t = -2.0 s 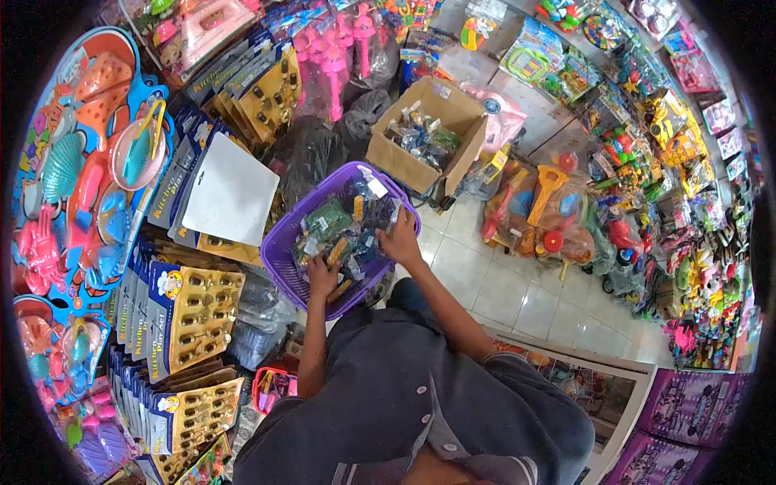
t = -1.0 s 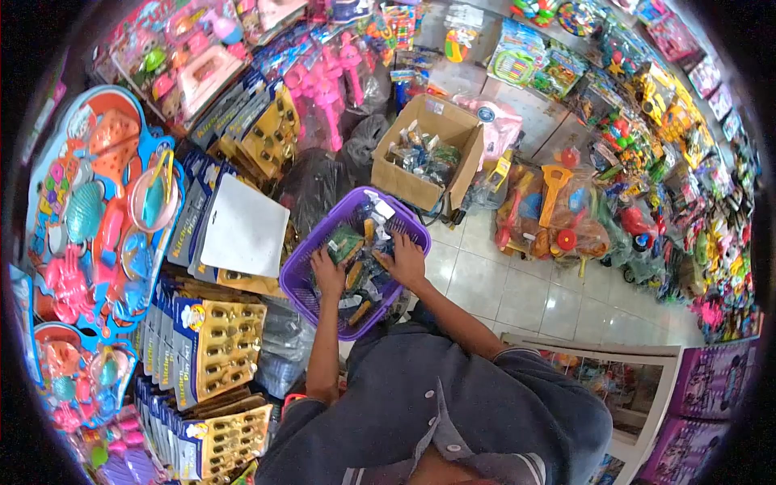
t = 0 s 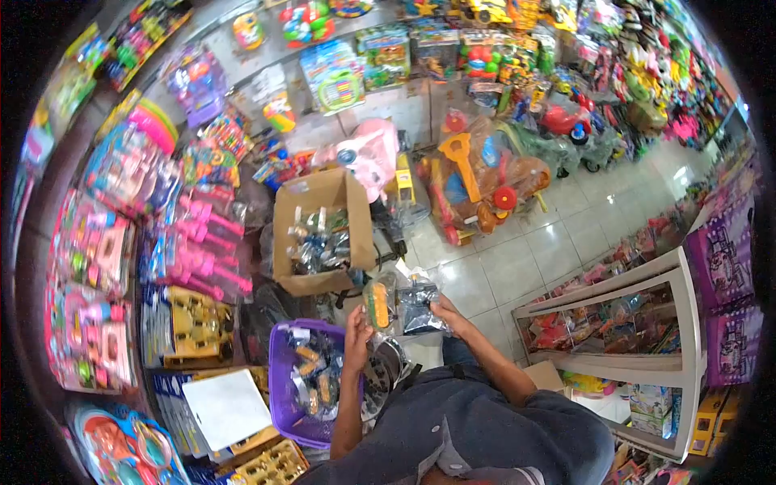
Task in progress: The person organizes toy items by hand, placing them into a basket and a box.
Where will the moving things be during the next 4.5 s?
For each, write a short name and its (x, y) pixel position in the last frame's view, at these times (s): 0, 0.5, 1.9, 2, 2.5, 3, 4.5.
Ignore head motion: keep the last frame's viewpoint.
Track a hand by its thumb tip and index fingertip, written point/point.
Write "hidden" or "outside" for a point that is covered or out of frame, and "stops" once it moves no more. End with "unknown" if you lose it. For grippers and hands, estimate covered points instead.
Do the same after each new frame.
bunch of bagged green and dark toy vehicles: (401, 306) (476, 247) (321, 226) (316, 227) (335, 240) (330, 230) hidden
left hand: (370, 325)/(361, 305) (438, 265)/(437, 243) (301, 248)/(312, 247) (309, 242)/(313, 252) (336, 261)/(333, 265) (323, 244)/(316, 248) (490, 323)/(483, 324)
right hand: (429, 305)/(420, 288) (508, 245)/(491, 238) (329, 202)/(329, 212) (319, 207)/(322, 216) (334, 224)/(337, 224) (327, 218)/(317, 211) (472, 316)/(472, 323)

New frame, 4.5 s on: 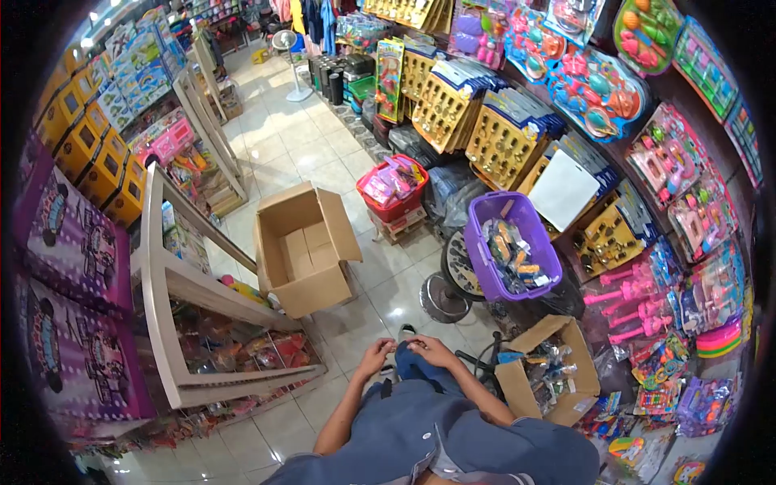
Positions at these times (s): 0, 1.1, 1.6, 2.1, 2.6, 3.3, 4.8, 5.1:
green toy in clear plastic bag: hidden hidden (513, 224) (513, 224) (508, 236) (508, 223) (496, 347) (496, 360)
dark toy in clear plastic bag: hidden hidden hidden (515, 248) (511, 263) (517, 253) (487, 381) (483, 392)
left hand: (391, 343)/(394, 342) (479, 217)/(483, 223) (505, 212)/(506, 221) (509, 229)/(507, 234) (500, 250)/(514, 243) (511, 212)/(514, 206) (516, 332)/(510, 337) (516, 346)/(511, 349)
right hand: (411, 346)/(407, 340) (501, 240)/(498, 237) (509, 245)/(509, 248) (507, 249)/(509, 257) (532, 258)/(526, 282) (532, 259)/(532, 268) (483, 390)/(479, 388) (482, 404)/(478, 402)

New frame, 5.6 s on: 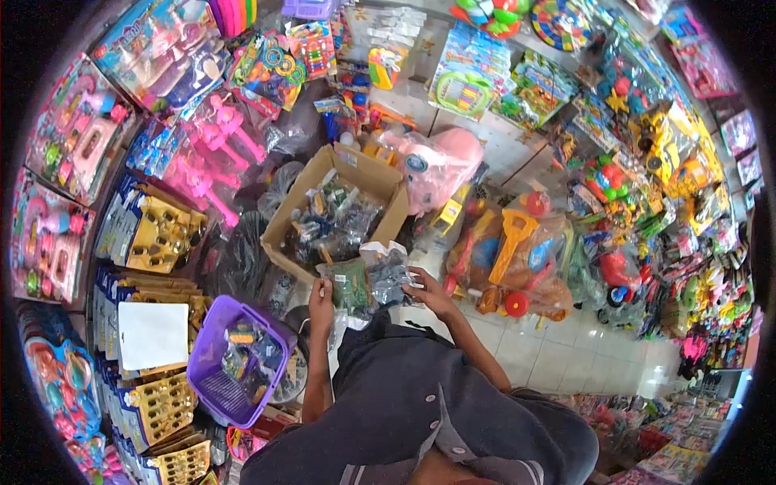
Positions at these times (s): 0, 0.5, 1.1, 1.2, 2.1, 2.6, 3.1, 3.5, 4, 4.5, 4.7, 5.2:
green toy in clear plastic bag: (347, 285) (333, 238) (325, 245) (327, 240) (334, 237) (333, 242) hidden hidden hidden hidden hidden hidden
dark toy in clear plastic bag: (388, 276) (363, 213) (350, 207) (349, 209) (356, 202) (352, 211) hidden hidden hidden hidden hidden hidden
left hand: (328, 280)/(332, 283) (312, 238)/(312, 240) (306, 247)/(309, 250) (306, 241)/(311, 244) (321, 232)/(325, 234) (321, 238)/(325, 241) (319, 242)/(324, 243) (321, 244)/(330, 247) (335, 250)/(339, 255) (336, 252)/(340, 254) (328, 247)/(333, 246) (326, 253)/(332, 250)
right hand: (404, 287)/(407, 269) (378, 210)/(379, 199) (350, 180)/(353, 168) (352, 183)/(357, 167) (355, 214)/(362, 181) (370, 212)/(372, 189) (375, 205)/(379, 190) (374, 204)/(379, 192) (372, 204)/(376, 188) (358, 208)/(371, 186) (350, 236)/(352, 212) (349, 247)/(352, 236)

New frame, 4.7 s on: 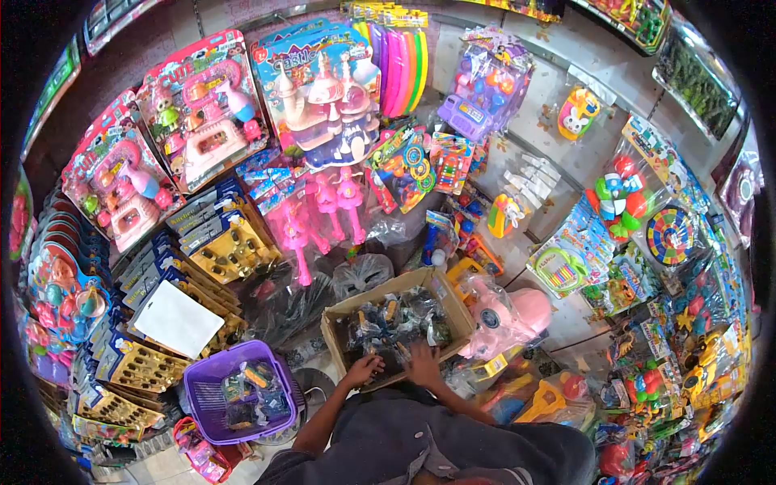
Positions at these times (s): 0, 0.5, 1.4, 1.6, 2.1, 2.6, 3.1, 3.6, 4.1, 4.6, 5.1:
bunch of bagged blue and orange toy vehicles: hidden hidden (259, 407) (259, 407) (259, 407) (259, 407) (259, 407) (259, 407) (256, 406) (255, 407) (230, 402)
left hand: (379, 359)/(383, 359) (375, 365)/(380, 363) (363, 453)/(365, 448) (352, 465)/(353, 459) (318, 475)/(317, 475) (263, 468)/(270, 467) (225, 459)/(235, 457) (231, 406)/(236, 401) (250, 425)/(240, 399) (249, 426)/(239, 400) (212, 412)/(208, 392)
right hand: (403, 361)/(415, 342) (397, 369)/(404, 361) (379, 450)/(378, 447) (372, 469)/(369, 465) (356, 470)/(360, 467) (298, 465)/(301, 459) (240, 457)/(239, 449) (241, 410)/(243, 400) (272, 415)/(267, 388) (270, 416)/(263, 386) (235, 392)/(259, 381)

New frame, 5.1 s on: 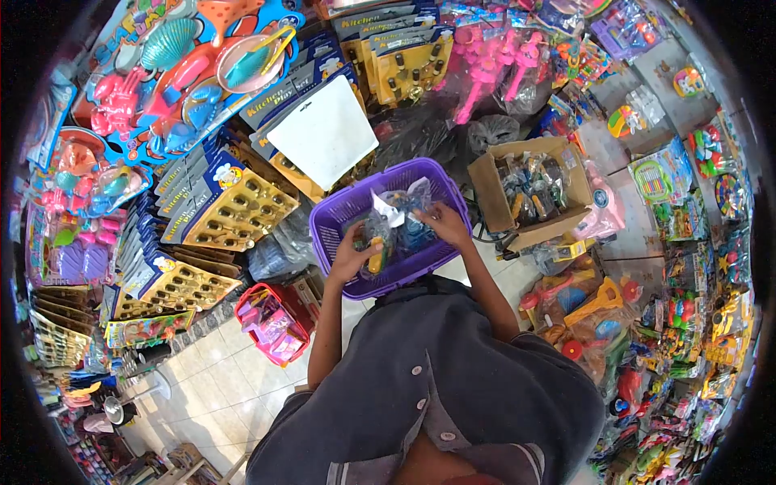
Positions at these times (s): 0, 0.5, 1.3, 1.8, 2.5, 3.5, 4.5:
bunch of bagged blue and orange toy vehicles: (395, 234) (395, 250) (452, 312) (527, 302) (561, 308) (565, 205) (550, 190)
left hand: (381, 246)/(363, 224) (368, 252)/(361, 246) (436, 314)/(420, 292) (520, 303)/(503, 282) (565, 299)/(547, 282) (561, 189)/(550, 197) (553, 181)/(530, 186)
right hand: (416, 217)/(432, 209) (447, 230)/(419, 232) (485, 306)/(464, 299) (554, 301)/(539, 294) (590, 309)/(576, 301) (587, 204)/(576, 206) (566, 180)/(571, 175)

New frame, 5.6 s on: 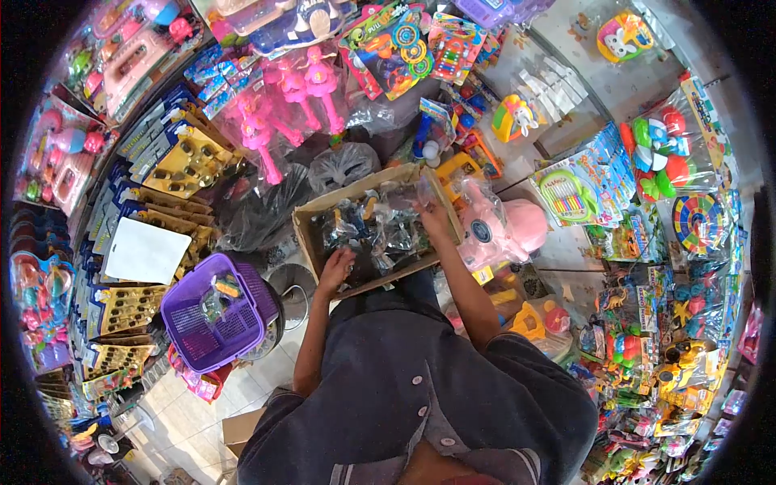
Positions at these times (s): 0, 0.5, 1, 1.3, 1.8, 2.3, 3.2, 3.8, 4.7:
bunch of bagged blue and orange toy vehicles: (373, 242) (368, 252) (368, 253) (370, 249) (368, 252) (369, 255) (359, 266) stops
left hand: (347, 251)/(352, 251) (345, 257)/(345, 258) (347, 256)/(345, 256) (354, 260)/(346, 247) (355, 268)/(349, 252) (349, 270)/(346, 256) (327, 360)/(328, 351) (272, 392)/(274, 391) (227, 393)/(232, 391)
right hand: (415, 203)/(423, 196) (387, 242)/(406, 225) (389, 250)/(399, 226) (388, 246)/(398, 219) (395, 248)/(399, 219) (404, 257)/(414, 229) (397, 415)/(401, 412) (364, 379)/(368, 377) (253, 381)/(256, 375)

